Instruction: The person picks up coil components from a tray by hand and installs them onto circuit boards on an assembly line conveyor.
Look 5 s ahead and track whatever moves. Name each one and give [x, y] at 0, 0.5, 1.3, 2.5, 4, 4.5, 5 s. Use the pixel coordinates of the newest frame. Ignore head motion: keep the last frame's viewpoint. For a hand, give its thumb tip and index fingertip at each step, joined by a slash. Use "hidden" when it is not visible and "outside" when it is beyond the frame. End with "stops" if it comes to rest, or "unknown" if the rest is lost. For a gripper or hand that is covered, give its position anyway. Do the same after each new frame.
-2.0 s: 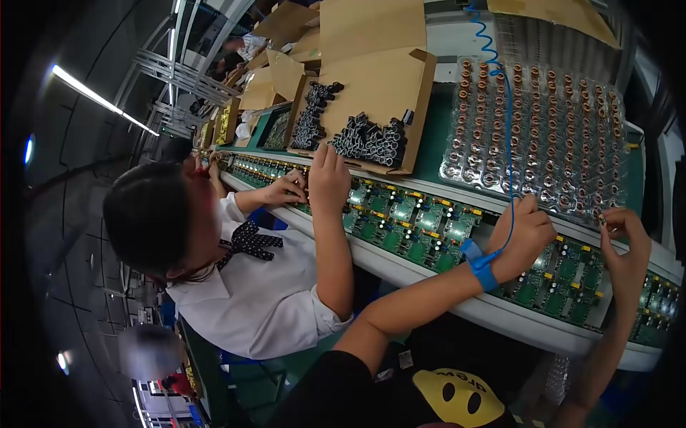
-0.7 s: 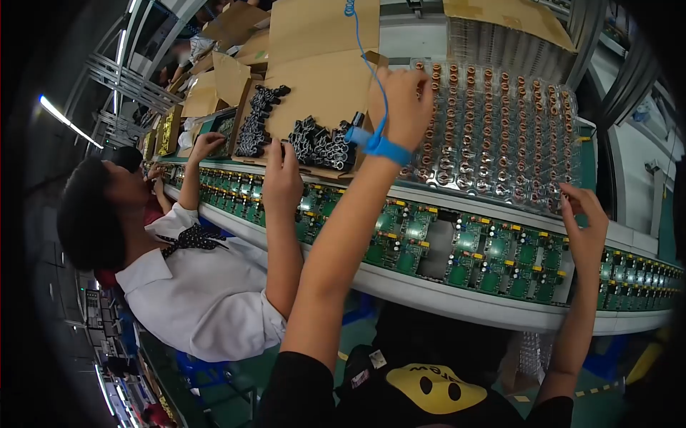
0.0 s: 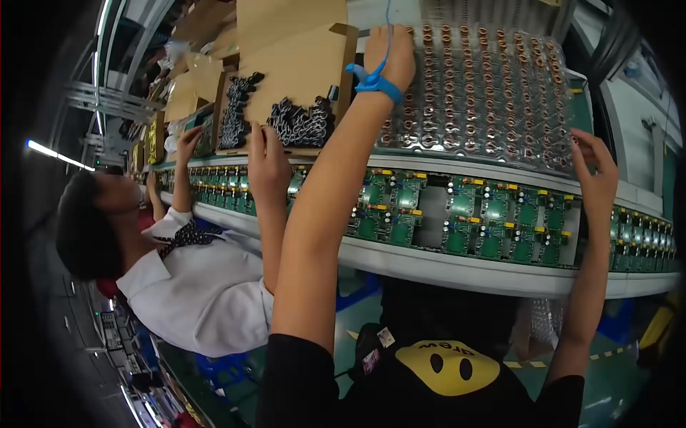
copper wound ring coil: hidden [407, 40] [502, 218] [504, 220] stops
left hand: [406, 44]/[399, 42] [416, 45]/[408, 40] [496, 220]/[505, 212] [497, 219]/[507, 213] [494, 223]/[506, 217] [487, 224]/[505, 218] [490, 228]/[502, 217]

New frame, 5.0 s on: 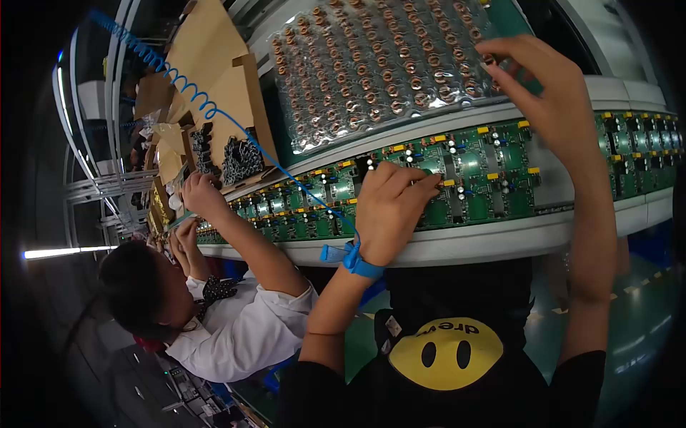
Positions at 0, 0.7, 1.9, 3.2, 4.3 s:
copper wound ring coil: hidden hidden [298, 125] [312, 106] [448, 134]
left hand: [429, 193]/[435, 178] [410, 200]/[410, 185] [318, 138]/[305, 121] [313, 111]/[306, 94] [441, 134]/[445, 129]
right hand: [492, 74]/[479, 50] [508, 67]/[497, 49] [504, 75]/[493, 61] [492, 78]/[480, 59] [495, 66]/[479, 48]

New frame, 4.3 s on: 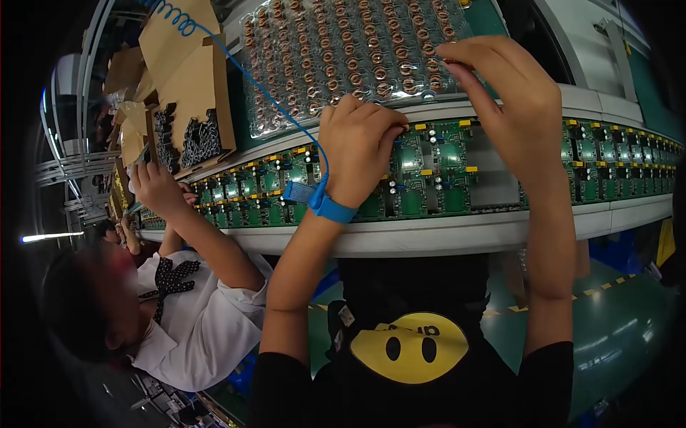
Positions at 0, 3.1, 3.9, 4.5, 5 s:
copper wound ring coil: [445, 58] [437, 69] [451, 52] [466, 50] [443, 60]
left hand: [398, 127]/[402, 122] [402, 131]/[407, 126] [243, 50]/[245, 43] [254, 43]/[246, 36] [253, 39]/[244, 38]
right hand: [458, 66]/[443, 48] [452, 84]/[435, 61] [457, 60]/[452, 45] [471, 55]/[468, 46] [453, 65]/[441, 51]

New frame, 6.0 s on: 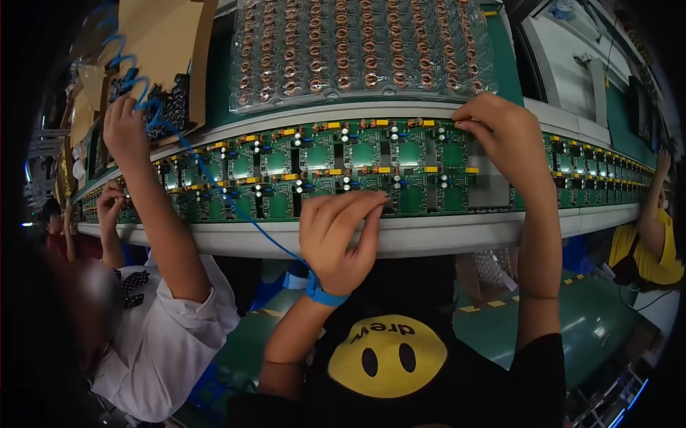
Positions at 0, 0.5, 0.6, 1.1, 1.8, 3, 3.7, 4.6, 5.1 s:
copper wound ring coil: [384, 199] [388, 198] [389, 199] [402, 208] [407, 210] [401, 211] [398, 212] [396, 212] [395, 220]
left hand: [372, 206]/[380, 195] [376, 209]/[385, 195] [376, 209]/[384, 195] [393, 213]/[396, 198] [402, 212]/[403, 197] [398, 216]/[405, 199] [394, 214]/[398, 201] [397, 217]/[400, 201] [396, 223]/[396, 212]

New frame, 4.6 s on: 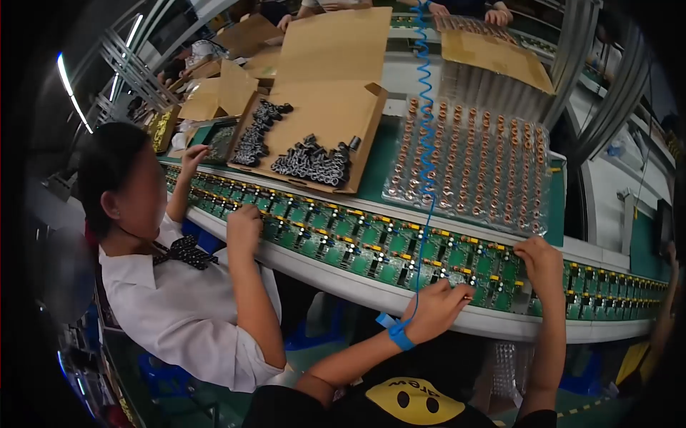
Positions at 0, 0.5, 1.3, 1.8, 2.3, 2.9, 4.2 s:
copper wound ring coil: [467, 296] [467, 299] [460, 288] [456, 283] [455, 282] [456, 287] [454, 244]
copper wound ring coil: hidden hidden hidden hidden hidden [445, 104] [527, 220]
left hand: [467, 300]/[473, 289] [467, 302]/[470, 294] [454, 293]/[463, 277] [452, 286]/[456, 274] [454, 288]/[457, 277] [452, 291]/[457, 278] [450, 247]/[453, 235]
right hand: [520, 252]/[518, 247] [519, 254]/[518, 249] [486, 164]/[482, 156] [454, 112]/[452, 106] [451, 109]/[450, 102] [448, 108]/[449, 101] [531, 226]/[532, 215]

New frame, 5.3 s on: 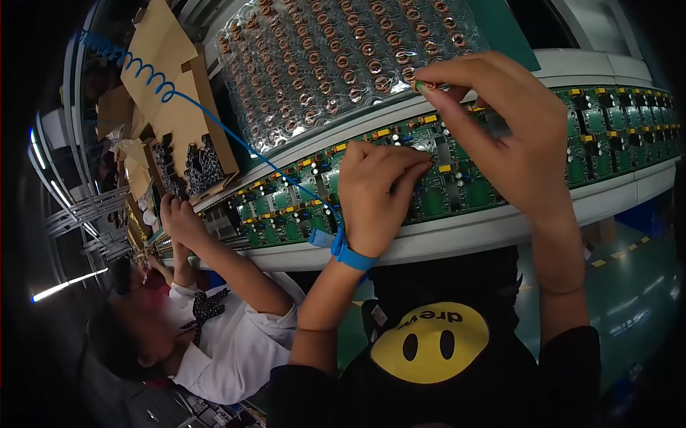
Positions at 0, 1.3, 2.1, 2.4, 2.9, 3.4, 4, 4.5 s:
copper wound ring coil: [422, 86] [426, 83] [429, 82] [427, 83] [454, 65] [452, 59] [455, 49] [464, 52]
left hand: [419, 167]/[423, 157] [426, 172]/[430, 164] [423, 174]/[430, 166] [429, 175]/[431, 169] [422, 183]/[419, 175] [368, 192]/[365, 185] [230, 40]/[225, 35] [236, 38]/[228, 37]
right hand: [437, 95]/[424, 73] [436, 92]/[424, 68] [440, 92]/[427, 69] [437, 93]/[427, 70] [472, 75]/[459, 55] [462, 69]/[452, 51] [459, 58]/[452, 46] [474, 59]/[465, 48]

